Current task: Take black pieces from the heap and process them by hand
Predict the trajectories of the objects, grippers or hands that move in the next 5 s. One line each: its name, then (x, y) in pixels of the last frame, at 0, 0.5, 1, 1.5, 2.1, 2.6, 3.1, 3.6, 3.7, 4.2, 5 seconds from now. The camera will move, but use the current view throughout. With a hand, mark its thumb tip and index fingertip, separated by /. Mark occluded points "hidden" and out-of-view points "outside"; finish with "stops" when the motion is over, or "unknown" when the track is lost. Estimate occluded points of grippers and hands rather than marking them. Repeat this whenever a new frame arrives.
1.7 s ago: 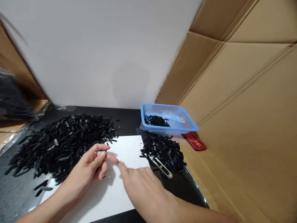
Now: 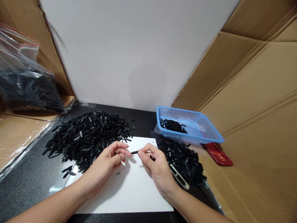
small black plastic piece: hidden hidden (130, 157) (132, 157) (135, 156) (145, 155) hidden hidden hidden hidden hidden
small black plastic piece: hidden hidden hidden hidden (130, 153) (131, 155) (131, 155) (134, 157) (134, 155) (136, 155) hidden
small black plastic piece: hidden hidden hidden hidden (127, 150) (128, 151) (128, 152) (130, 151) (129, 151) (129, 149) (133, 157)
left hand: (128, 155)/(130, 149) (131, 148)/(129, 156) (130, 154)/(135, 144) (130, 153)/(133, 141) (130, 149)/(132, 143) (133, 152)/(134, 144) (134, 153)/(135, 147) (134, 153)/(136, 147) (133, 152)/(136, 146) (132, 148)/(128, 153) (132, 153)/(130, 160)
right hand: (137, 151)/(141, 157) (140, 151)/(144, 156) (136, 153)/(136, 156) (137, 157)/(131, 155) (139, 157)/(135, 155) (146, 149)/(151, 159) (135, 154)/(133, 153) (137, 154)/(136, 160) (137, 154)/(136, 158) (137, 155)/(136, 154) (135, 155)/(133, 160)

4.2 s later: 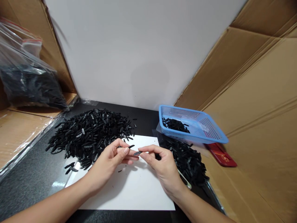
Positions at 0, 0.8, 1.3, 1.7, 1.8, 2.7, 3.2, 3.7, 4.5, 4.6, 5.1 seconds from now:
bunch of black plastic pieces: (158, 157) (154, 158) (157, 160) (154, 162) (156, 159) (156, 157) (157, 158) (155, 161) (153, 157) (152, 160) (154, 158)
small black plastic piece: (131, 147) (135, 155) (136, 153) (144, 150) hidden hidden hidden hidden hidden hidden hidden
small black plastic piece: hidden hidden hidden (128, 156) (128, 149) (136, 151) (137, 151) hidden hidden hidden hidden
left hand: (134, 146)/(130, 150) (134, 151)/(132, 158) (123, 148)/(123, 149) (123, 152)/(125, 158) (124, 149)/(123, 156) (132, 149)/(132, 151) (136, 152)/(134, 153) (137, 154)/(135, 162) (137, 152)/(135, 149) (137, 152)/(134, 149) (131, 148)/(135, 149)
right hand: (139, 153)/(138, 152) (137, 153)/(135, 158) (139, 155)/(135, 153) (145, 148)/(146, 151) (148, 145)/(151, 154) (140, 150)/(139, 156) (140, 152)/(138, 151) (139, 154)/(135, 153) (139, 148)/(138, 156) (136, 153)/(135, 161) (138, 153)/(139, 160)

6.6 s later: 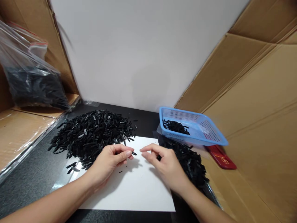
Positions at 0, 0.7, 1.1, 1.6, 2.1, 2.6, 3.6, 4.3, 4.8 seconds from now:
bunch of black plastic pieces: (159, 158) (157, 160) (159, 162) (160, 161) (161, 157) (161, 157) (158, 161) (157, 163) (156, 164)
small black plastic piece: (134, 153) (137, 154) (137, 154) (140, 154) (142, 150) (142, 153) hidden hidden hidden
small black plastic piece: hidden hidden hidden (130, 155) (134, 153) (135, 154) (137, 156) hidden hidden
left hand: (135, 151)/(134, 153) (131, 150)/(135, 145) (135, 148)/(133, 151) (134, 146)/(131, 152) (135, 150)/(132, 152) (136, 150)/(132, 153) (137, 155)/(132, 156) (133, 152)/(132, 133) (126, 146)/(131, 134)
right hand: (144, 150)/(141, 154) (140, 154)/(135, 155) (142, 154)/(137, 152) (142, 155)/(139, 154) (145, 148)/(143, 150) (145, 150)/(142, 152) (140, 156)/(136, 159) (159, 148)/(156, 150) (138, 158)/(134, 156)

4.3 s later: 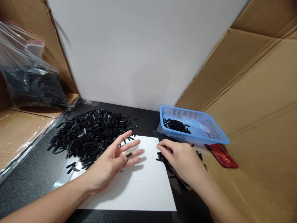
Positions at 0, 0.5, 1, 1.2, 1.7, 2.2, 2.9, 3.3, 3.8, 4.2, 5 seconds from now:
handful of black plastic pieces: hidden hidden hidden hidden (114, 140) (120, 158) (121, 156) (121, 151) (124, 155) (123, 156) (124, 164)
small black plastic piece: hidden hidden hidden hidden hidden hidden (135, 155) (137, 154) (138, 155) (139, 154) (140, 152)
left hand: (133, 152)/(132, 132) (126, 145)/(131, 134) (120, 149)/(126, 153) (118, 147)/(124, 151) (115, 132)/(116, 138) (131, 142)/(130, 150) (135, 148)/(135, 146) (134, 148)/(134, 148) (138, 151)/(134, 160) (138, 151)/(135, 162) (138, 149)/(133, 154)
right hand: (159, 147)/(156, 150) (138, 158)/(134, 156) (140, 159)/(135, 157) (140, 158)/(135, 158) (142, 156)/(142, 164) (142, 158)/(140, 163) (138, 156)/(135, 156) (142, 155)/(138, 155) (142, 155)/(139, 154) (141, 155)/(138, 151) (145, 148)/(146, 157)

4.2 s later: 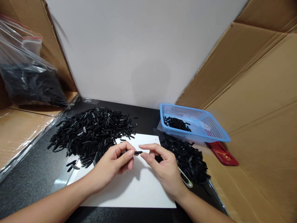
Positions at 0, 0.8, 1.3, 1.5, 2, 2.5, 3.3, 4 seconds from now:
bunch of black plastic pieces: (159, 159) (159, 156) (156, 161) (159, 160) (160, 155) (156, 160) (155, 166) (157, 160)
handful of black plastic pieces: (123, 154) (124, 162) (120, 154) (120, 162) (122, 161) (122, 162) (121, 157) (119, 153)
small black plastic piece: hidden (134, 152) (136, 155) (138, 153) (140, 153) (143, 149) hidden hidden
small black plastic piece: hidden hidden hidden hidden hidden (132, 154) (139, 156) hidden
small black plastic piece: hidden hidden hidden hidden hidden hidden (136, 164) (136, 151)
left hand: (138, 149)/(135, 160) (137, 147)/(133, 152) (138, 152)/(137, 154) (136, 148)/(138, 147) (134, 143)/(129, 156) (136, 146)/(134, 154) (140, 154)/(134, 161) (136, 151)/(131, 152)
right hand: (141, 153)/(137, 149) (145, 146)/(146, 155) (138, 157)/(135, 154) (140, 155)/(138, 154) (142, 152)/(143, 154) (145, 147)/(149, 153) (142, 153)/(149, 162) (140, 154)/(138, 148)

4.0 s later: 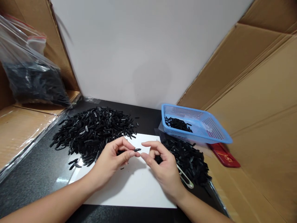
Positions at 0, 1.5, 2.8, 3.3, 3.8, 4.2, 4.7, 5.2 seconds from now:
small black plastic piece: hidden (132, 149) (134, 146) (138, 148) (139, 152) (140, 150) (142, 149) hidden
small black plastic piece: hidden hidden hidden hidden hidden hidden (134, 147) (138, 153)
left hand: (138, 150)/(132, 151) (139, 151)/(138, 146) (137, 145)/(136, 145) (139, 147)/(137, 154) (140, 149)/(137, 156) (136, 150)/(136, 144) (138, 147)/(141, 145) (140, 149)/(139, 143)
right hand: (141, 153)/(140, 148) (152, 145)/(154, 156) (143, 149)/(146, 158) (155, 146)/(157, 155) (144, 152)/(139, 150) (145, 149)/(142, 152) (147, 147)/(148, 152) (141, 153)/(138, 150)

